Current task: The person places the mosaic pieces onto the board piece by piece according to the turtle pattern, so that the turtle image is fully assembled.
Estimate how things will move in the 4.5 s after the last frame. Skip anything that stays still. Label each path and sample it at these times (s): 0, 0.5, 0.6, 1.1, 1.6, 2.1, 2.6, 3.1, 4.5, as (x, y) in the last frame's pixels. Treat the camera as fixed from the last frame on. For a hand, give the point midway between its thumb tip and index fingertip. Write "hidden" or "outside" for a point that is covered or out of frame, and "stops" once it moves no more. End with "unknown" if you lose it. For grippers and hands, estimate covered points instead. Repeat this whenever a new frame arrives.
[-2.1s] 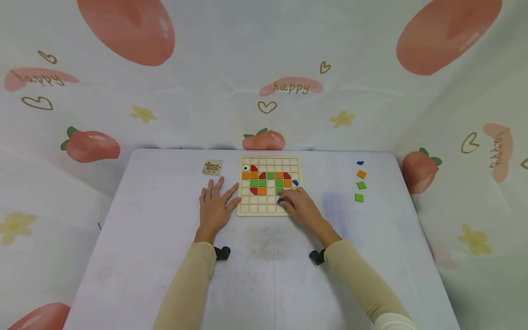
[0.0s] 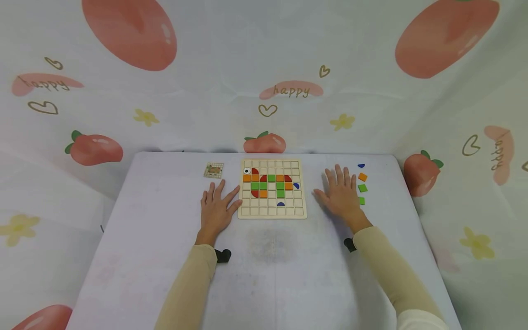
orange square mosaic piece: (363, 177) (363, 177) (363, 177) (362, 177) (360, 178) (351, 176) (327, 179) (302, 189) (289, 194)
right hand: (320, 180) (348, 174) (353, 174) (361, 176) (360, 178) (352, 176) (327, 178) (300, 190) (287, 195)

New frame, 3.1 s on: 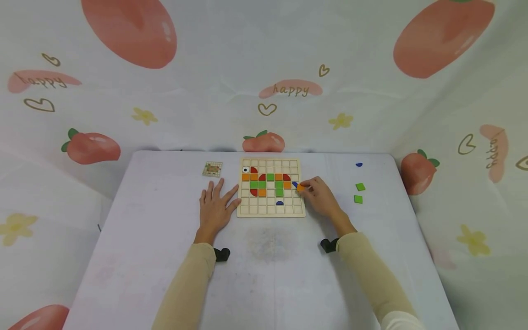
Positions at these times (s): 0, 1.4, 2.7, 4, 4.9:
orange square mosaic piece: (301, 188) (288, 192) stops
right hand: (299, 189) (286, 194) (314, 184) (361, 184) (355, 185)

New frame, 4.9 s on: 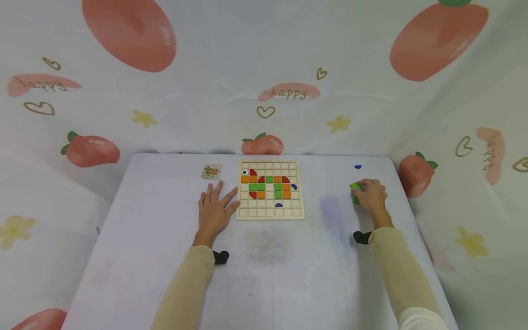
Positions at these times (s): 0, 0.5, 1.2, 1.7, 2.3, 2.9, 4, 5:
green square mosaic piece: (356, 186) (333, 178) (301, 179) (281, 182) (270, 185) stops
right hand: (354, 187) (334, 178) (300, 179) (279, 182) (268, 186) (267, 189) (294, 183) (347, 191)

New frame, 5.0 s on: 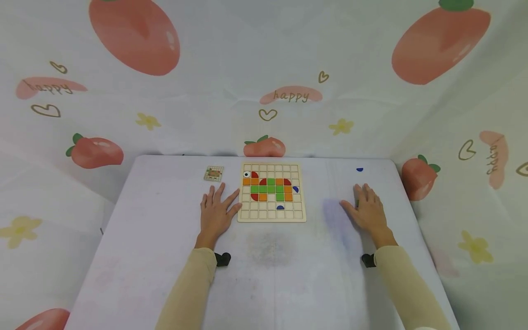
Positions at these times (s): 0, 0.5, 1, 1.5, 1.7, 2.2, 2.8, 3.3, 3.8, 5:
green square mosaic piece: (360, 204) (360, 204) (360, 203) (353, 196) (341, 193) (313, 189) (281, 191) (272, 195) stops
right hand: (349, 194) (356, 200) (359, 204) (353, 196) (342, 193) (309, 190) (278, 193) (268, 197) (267, 198) (299, 178)

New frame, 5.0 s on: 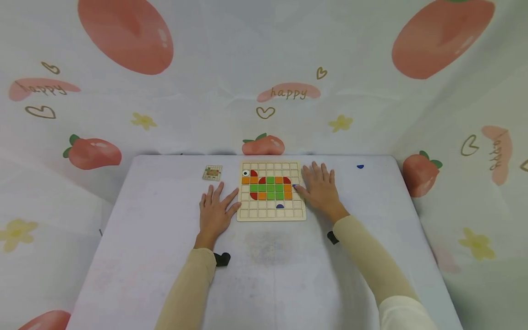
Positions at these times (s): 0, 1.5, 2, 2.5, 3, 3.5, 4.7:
blue semicircle mosaic piece: (361, 167) (360, 167) (358, 175) (351, 175) (331, 181) (316, 183) (264, 201)
right hand: (299, 176) (358, 169) (358, 176) (347, 175) (326, 183) (308, 182) (259, 204)

